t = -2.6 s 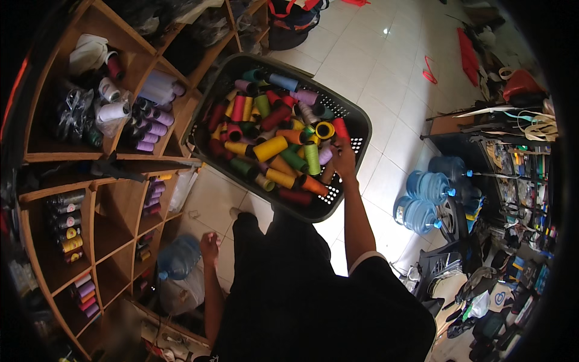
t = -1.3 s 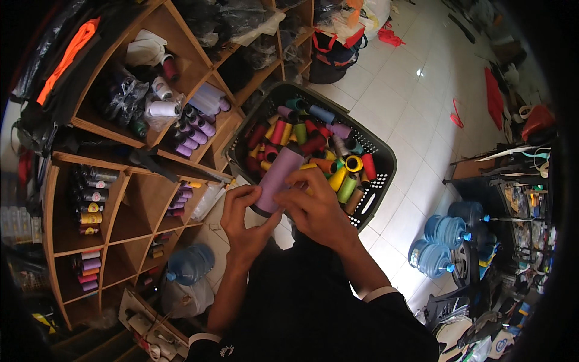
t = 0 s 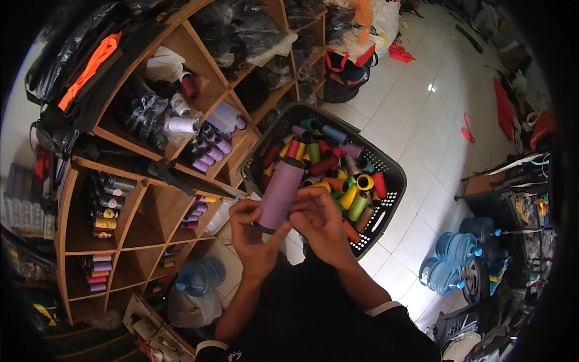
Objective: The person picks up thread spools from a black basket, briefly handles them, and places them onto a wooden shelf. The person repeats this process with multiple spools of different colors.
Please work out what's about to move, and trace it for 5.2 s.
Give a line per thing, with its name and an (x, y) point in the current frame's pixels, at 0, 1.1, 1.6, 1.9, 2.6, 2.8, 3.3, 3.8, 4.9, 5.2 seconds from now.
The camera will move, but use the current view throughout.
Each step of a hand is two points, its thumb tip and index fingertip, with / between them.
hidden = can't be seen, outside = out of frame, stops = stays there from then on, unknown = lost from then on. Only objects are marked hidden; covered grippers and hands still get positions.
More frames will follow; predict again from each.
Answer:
light purple thread spool: (280, 195) (263, 196) (255, 198) (249, 198) (248, 197) (255, 197) (261, 196) (266, 203) (261, 207) (252, 201)
left hand: (288, 226)/(260, 214) (280, 221)/(257, 222) (272, 221)/(253, 226) (270, 220)/(247, 228) (265, 221)/(243, 228) (271, 222)/(245, 226) (264, 228)/(245, 220) (262, 227)/(263, 201) (263, 229)/(259, 201) (265, 219)/(242, 204)
right hand: (294, 216)/(300, 198) (278, 221)/(281, 213) (271, 219)/(276, 211) (275, 221)/(279, 218) (266, 226)/(271, 216) (271, 222)/(277, 216) (278, 220)/(287, 211) (282, 223)/(289, 206) (284, 223)/(284, 218) (286, 233)/(289, 231)

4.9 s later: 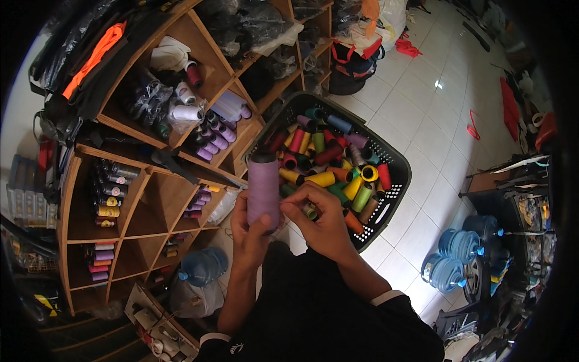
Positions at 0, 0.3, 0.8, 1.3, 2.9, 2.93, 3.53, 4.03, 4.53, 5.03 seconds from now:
light purple thread spool: (263, 192) (254, 186) (258, 189) (265, 191) (269, 192) (269, 190) (260, 185) (268, 186) (264, 182) (254, 183)
left hand: (264, 214)/(261, 187) (267, 204)/(245, 189) (258, 207)/(252, 188) (244, 205)/(266, 187) (282, 216)/(258, 198) (283, 215)/(257, 198) (262, 209)/(251, 192) (279, 211)/(255, 196) (254, 201)/(268, 180) (250, 208)/(250, 184)
right hand: (286, 209)/(287, 204) (288, 218)/(291, 216) (286, 216)/(288, 213) (279, 210)/(282, 207) (287, 207)/(291, 195) (286, 206)/(290, 196) (313, 184)/(314, 171) (293, 197)/(293, 189) (293, 214)/(296, 187) (299, 205)/(303, 202)

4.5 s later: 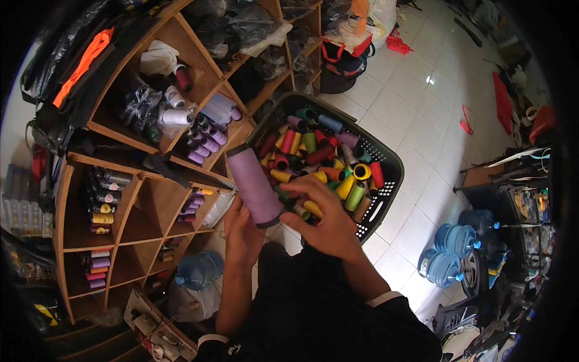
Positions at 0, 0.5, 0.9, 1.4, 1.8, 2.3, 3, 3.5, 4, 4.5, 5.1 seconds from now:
light purple thread spool: (254, 186) (244, 187) (242, 187) (269, 175) (261, 188) (235, 197) (149, 291) (137, 331) (113, 321) (90, 298) (79, 274)
left hand: (244, 206)/(258, 184) (241, 212)/(240, 188) (231, 209)/(246, 185) (266, 212)/(265, 203) (245, 216)/(237, 205) (243, 226)/(228, 211) (164, 298)/(153, 293) (148, 333)/(141, 334) (119, 324)/(116, 325) (98, 302)/(93, 301) (86, 275)/(82, 274)
right hand: (284, 217)/(286, 190) (290, 208)/(294, 204) (340, 175)/(343, 179) (275, 202)/(280, 162) (272, 207)/(271, 170) (248, 221)/(246, 184) (161, 293)/(151, 281) (143, 332)/(134, 326) (120, 322)/(111, 316) (93, 298)/(91, 291) (80, 272)/(81, 269)

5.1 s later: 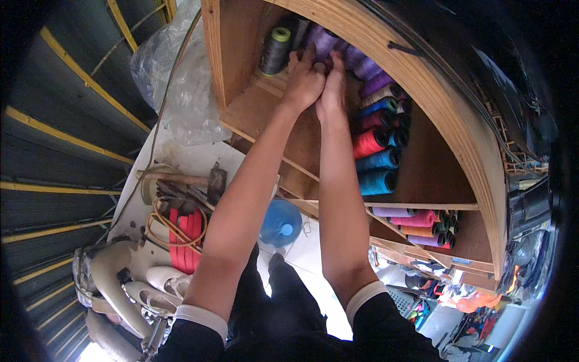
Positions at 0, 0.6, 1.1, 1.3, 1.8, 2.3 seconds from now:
light purple thread spool: (323, 43) (315, 34) (311, 41) (307, 51) hidden hidden
left hand: (320, 66)/(308, 43) (323, 57)/(308, 43) (317, 58)/(317, 55) (306, 110)/(307, 100) (310, 278)/(307, 276) (265, 271)/(262, 271)
right hand: (338, 56)/(327, 51) (329, 50)/(322, 45) (340, 55)/(326, 52) (347, 79)/(320, 72) (321, 280)/(322, 273) (296, 340)/(291, 340)

